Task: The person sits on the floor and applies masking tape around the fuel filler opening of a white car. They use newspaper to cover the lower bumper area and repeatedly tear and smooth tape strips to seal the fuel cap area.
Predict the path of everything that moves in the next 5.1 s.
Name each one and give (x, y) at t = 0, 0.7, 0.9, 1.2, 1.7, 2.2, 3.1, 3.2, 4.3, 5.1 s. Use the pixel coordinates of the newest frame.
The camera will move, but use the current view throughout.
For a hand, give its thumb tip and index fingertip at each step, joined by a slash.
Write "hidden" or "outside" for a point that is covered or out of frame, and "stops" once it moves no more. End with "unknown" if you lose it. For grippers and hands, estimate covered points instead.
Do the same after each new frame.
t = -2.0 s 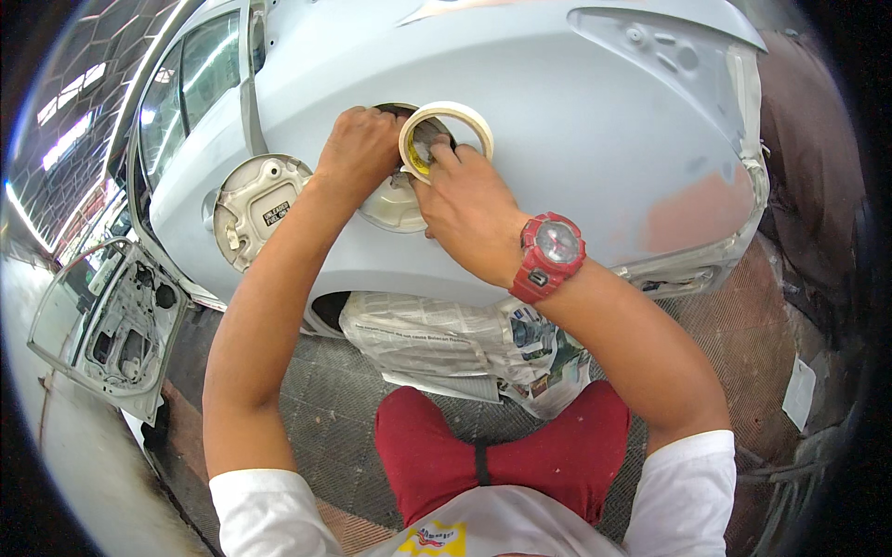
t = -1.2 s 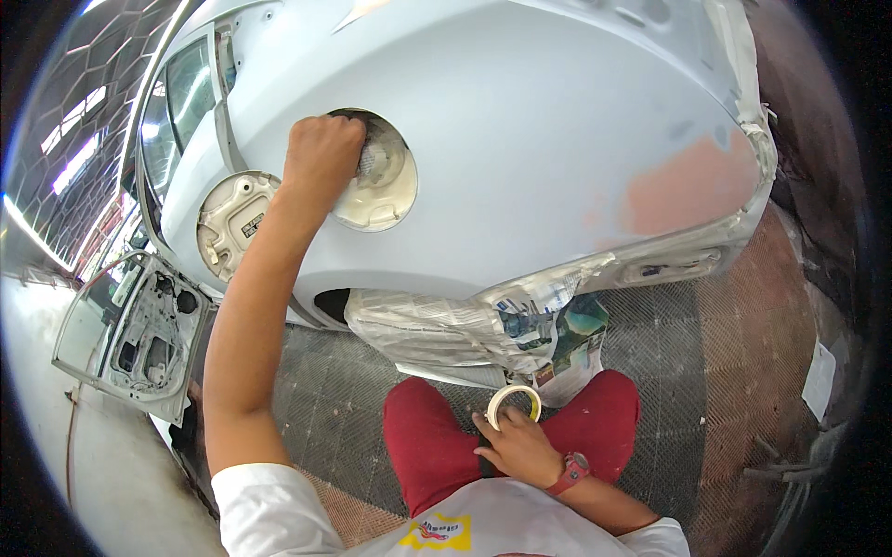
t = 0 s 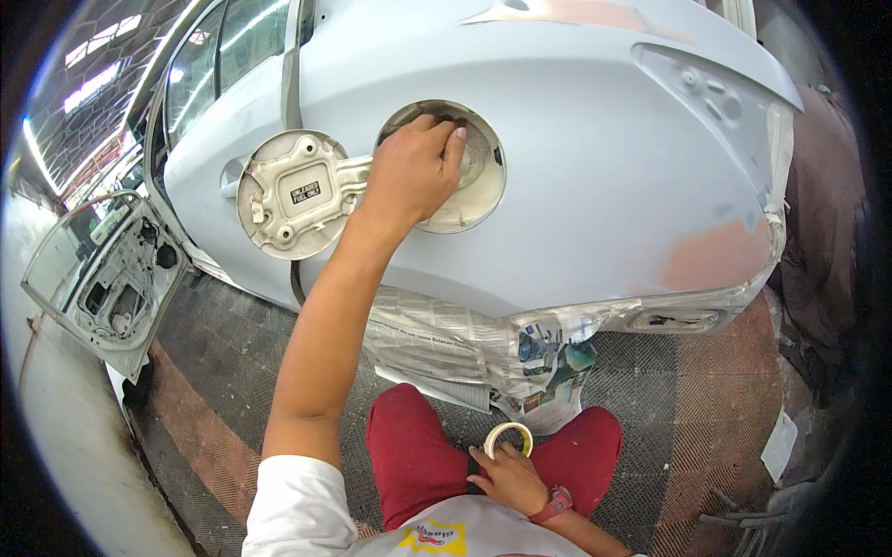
masking tape roll: (509, 443) (541, 414) (559, 392) (516, 398) (492, 384) (540, 318) (571, 179) (565, 175) (450, 72) (437, 68)
torn strip of masking tape: hidden hidden hidden hidden (437, 342) (454, 323) (507, 264) (502, 261) (417, 141) (439, 154)
left hand: (460, 134)/(450, 137) (459, 183)/(443, 148) (492, 332)/(487, 290) (508, 401)/(508, 381) (392, 315)/(385, 315) (422, 359)/(418, 342) (491, 165)/(433, 146) (494, 165)/(435, 144) (426, 195)/(425, 181) (481, 199)/(463, 176)
right hand: (470, 479)/(472, 449) (498, 440)/(512, 411) (548, 413)/(569, 371) (507, 427)/(532, 364) (475, 369)/(479, 363) (512, 351)/(530, 330) (523, 251)/(526, 243) (515, 241)/(517, 233) (427, 140)/(430, 123) (434, 139)/(433, 126)

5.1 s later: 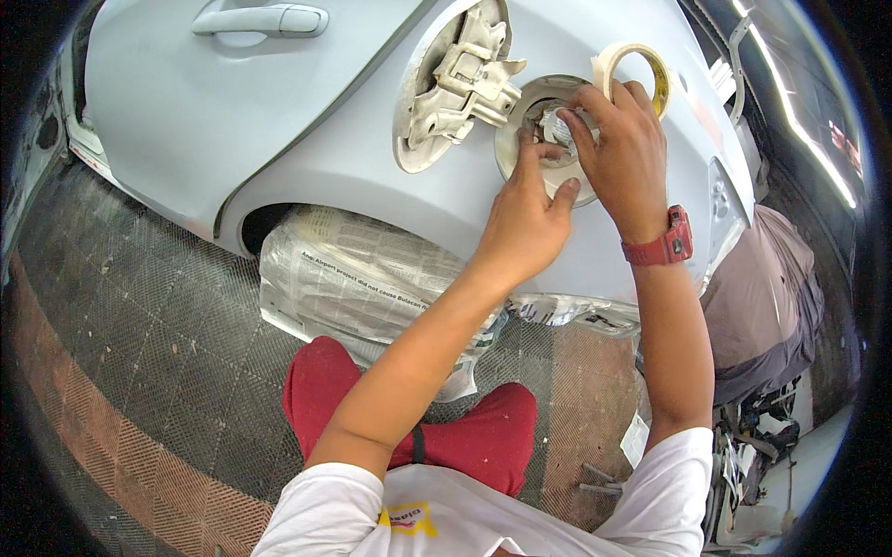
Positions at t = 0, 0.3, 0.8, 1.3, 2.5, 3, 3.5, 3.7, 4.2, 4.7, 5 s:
masking tape roll: (631, 79) (624, 77) (628, 104) (619, 94) (579, 71) (583, 70) (581, 69) (581, 70) (585, 72) stops
torn strip of masking tape: (555, 128) (545, 131) (569, 138) (564, 129) (539, 121) (545, 117) (544, 116) (544, 117) (544, 116) (542, 109) (539, 109)
left hand: (572, 188)/(547, 153) (553, 162)/(520, 120) (544, 155)/(542, 145) (555, 179)/(529, 134) (575, 185)/(551, 159) (575, 200)/(554, 176) (576, 191)/(550, 165) (577, 193)/(548, 162) (577, 193)/(553, 162) (565, 187)/(545, 166) (557, 181)/(538, 159)
right hand: (569, 117)/(581, 108) (563, 119)/(575, 110) (570, 134)/(574, 110) (567, 132)/(560, 109) (547, 124)/(529, 105) (540, 119)/(528, 101) (545, 118)/(531, 100) (543, 119)/(530, 101) (544, 119)/(533, 100) (549, 110)/(541, 95) (543, 116)/(540, 97)

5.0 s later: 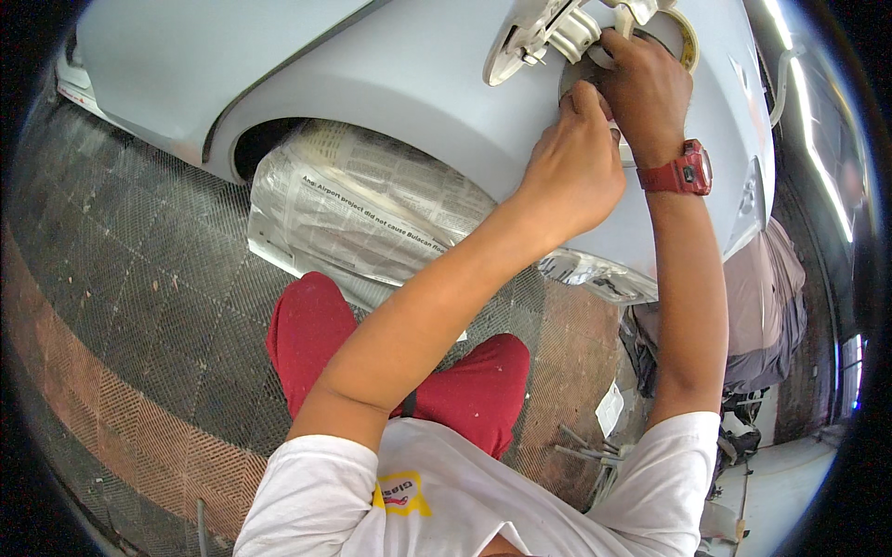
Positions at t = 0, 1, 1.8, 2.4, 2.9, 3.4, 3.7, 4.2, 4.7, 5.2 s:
masking tape roll: (658, 38) (677, 63) (677, 68) (700, 66) (677, 43) (672, 47) (690, 72) (687, 72) (726, 85) (683, 82)
torn strip of masking tape: (601, 57) (613, 54) (618, 67) (621, 66) (587, 71) (594, 64) (608, 53) (614, 51) (617, 50) (615, 39)
left hand: (611, 135)/(592, 108) (604, 134)/(592, 102) (593, 126)/(589, 85) (609, 123)/(597, 67) (619, 122)/(616, 80) (602, 120)/(607, 82) (602, 124)/(602, 72) (602, 119)/(602, 72) (605, 116)/(599, 63) (615, 100)/(595, 46)
right hand: (600, 66)/(601, 46) (610, 63)/(614, 45) (612, 72)/(613, 52) (636, 63)/(634, 44) (606, 57)/(607, 47) (603, 45)/(605, 42) (624, 47)/(628, 50) (628, 51)/(633, 56) (662, 73)/(662, 58) (629, 57)/(627, 41)

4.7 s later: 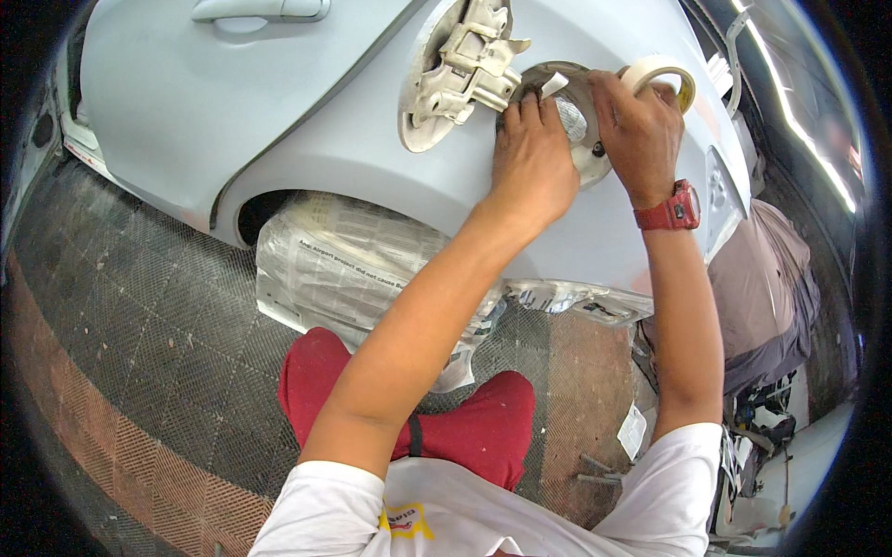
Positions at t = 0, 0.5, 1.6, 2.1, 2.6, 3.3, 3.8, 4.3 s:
masking tape roll: (658, 86) (620, 97) (605, 92) (607, 87) (602, 87) (677, 126) (600, 87) (633, 87)
left hand: (553, 149)/(540, 101) (559, 132)/(534, 86) (554, 134)/(535, 78) (563, 131)/(533, 77) (564, 129)/(531, 77) (562, 128)/(533, 73) (559, 131)/(527, 76) (566, 128)/(538, 78)
right hand: (597, 95)/(592, 81) (566, 88)/(560, 74) (563, 100)/(549, 75) (561, 92)/(553, 58) (559, 86)/(547, 40) (622, 103)/(624, 92) (567, 89)/(553, 77) (573, 87)/(574, 81)

